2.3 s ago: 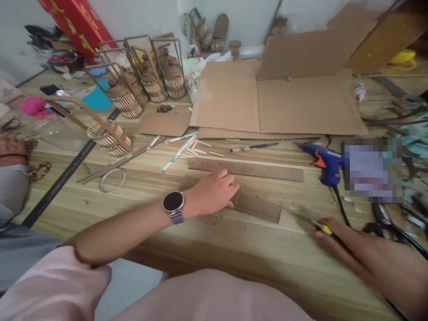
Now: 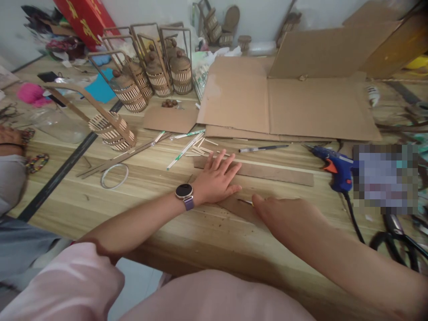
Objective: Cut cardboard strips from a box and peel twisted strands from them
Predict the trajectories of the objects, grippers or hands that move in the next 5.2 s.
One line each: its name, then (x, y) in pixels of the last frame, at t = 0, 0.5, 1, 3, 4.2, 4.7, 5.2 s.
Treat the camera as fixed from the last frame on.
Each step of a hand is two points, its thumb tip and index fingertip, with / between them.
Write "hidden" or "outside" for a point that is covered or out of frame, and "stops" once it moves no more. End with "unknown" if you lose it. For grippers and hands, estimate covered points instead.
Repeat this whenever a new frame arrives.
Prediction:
yellow and black utility knife: hidden hidden (262, 209) (331, 242) (251, 204) hidden hidden

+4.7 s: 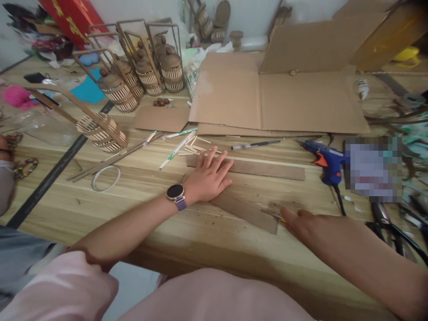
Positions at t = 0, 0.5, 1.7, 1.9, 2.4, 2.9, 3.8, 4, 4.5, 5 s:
yellow and black utility knife: hidden hidden (320, 216) (320, 216) (320, 216) (322, 214) (322, 222) (316, 223) (309, 221) (306, 222)
wide cardboard strip: (233, 206) (231, 203) (234, 212) (233, 209) (235, 211) (232, 209) (226, 204) (223, 199) stops
left hand: (231, 182)/(231, 162) (231, 181)/(232, 165) (213, 215)/(208, 215) (214, 214)/(210, 212) (218, 214)/(232, 216) (216, 211)/(234, 215) (209, 207)/(228, 211) (202, 202)/(224, 205) (197, 198)/(223, 203) (196, 198)/(223, 201)

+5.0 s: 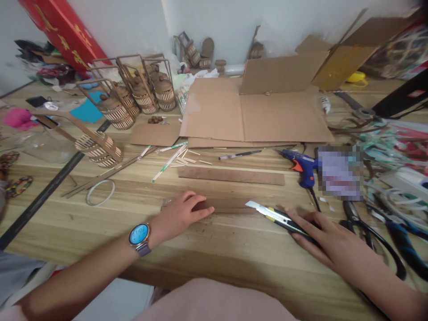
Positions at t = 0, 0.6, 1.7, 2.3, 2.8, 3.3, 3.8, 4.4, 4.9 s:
yellow and black utility knife: (288, 224) (282, 215) (274, 228) (276, 229) (270, 232) (265, 239) (261, 241) (254, 250) (250, 251)
wide cardboard strip: (213, 205) (217, 211) (219, 214) (208, 226) stops
left hand: (187, 207)/(213, 209) (201, 220)/(222, 215) (210, 225)/(228, 214) (223, 227)/(253, 203) (223, 225)/(253, 203) (224, 229)/(252, 201) (223, 229)/(251, 200) (224, 229)/(252, 202) (234, 223)/(252, 201)
right hand: (296, 233)/(281, 209) (289, 224)/(279, 203) (282, 237)/(274, 211) (281, 238)/(275, 213) (277, 243)/(272, 217) (273, 251)/(268, 224) (270, 254)/(265, 227) (264, 262)/(258, 234) (261, 267)/(255, 238)

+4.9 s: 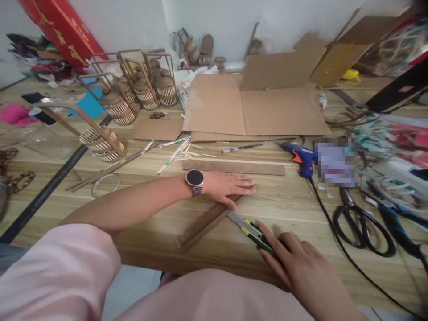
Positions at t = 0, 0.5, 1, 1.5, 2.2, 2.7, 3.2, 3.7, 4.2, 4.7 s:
yellow and black utility knife: (256, 235) (257, 236) (262, 205) (259, 203) (259, 208) (256, 211) (254, 212) (252, 220) (245, 225) (240, 232)
wide cardboard strip: (213, 215) (207, 223) (222, 192) stops
left hand: (238, 212)/(255, 192) (245, 201)/(248, 189) (246, 173)/(250, 164) (247, 178)/(256, 166) stops
right hand: (266, 250)/(260, 224) (266, 247)/(260, 222) (268, 213)/(262, 194) (266, 211)/(260, 194) (265, 216)/(258, 198) (263, 219)/(257, 201) (263, 223)/(258, 204) (260, 228)/(254, 208) (255, 236)/(248, 215) (251, 244)/(243, 223)

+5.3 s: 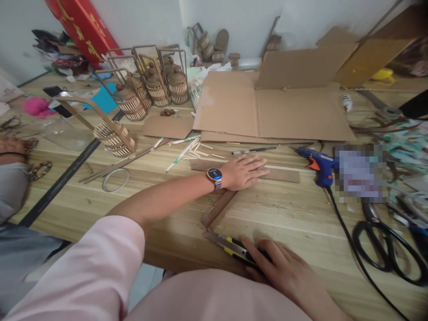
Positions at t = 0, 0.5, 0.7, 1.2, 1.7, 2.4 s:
yellow and black utility knife: (239, 251) (302, 214) (294, 194) (303, 199) stops
wide cardboard strip: (227, 196) (236, 187) (227, 187) (225, 181) stops
thin cardboard strip: hidden hidden (232, 191) (242, 171) (265, 177) (224, 164)
left hand: (258, 181)/(268, 170) (233, 206)/(224, 197) (212, 206)/(211, 207) (242, 187)/(233, 203) (259, 204)/(253, 217) (246, 190)/(237, 192)
right hand: (253, 261)/(242, 239) (304, 229)/(305, 204) (294, 203)/(299, 189) (263, 195)/(256, 190) (258, 183)/(256, 194) (244, 201)/(238, 201)

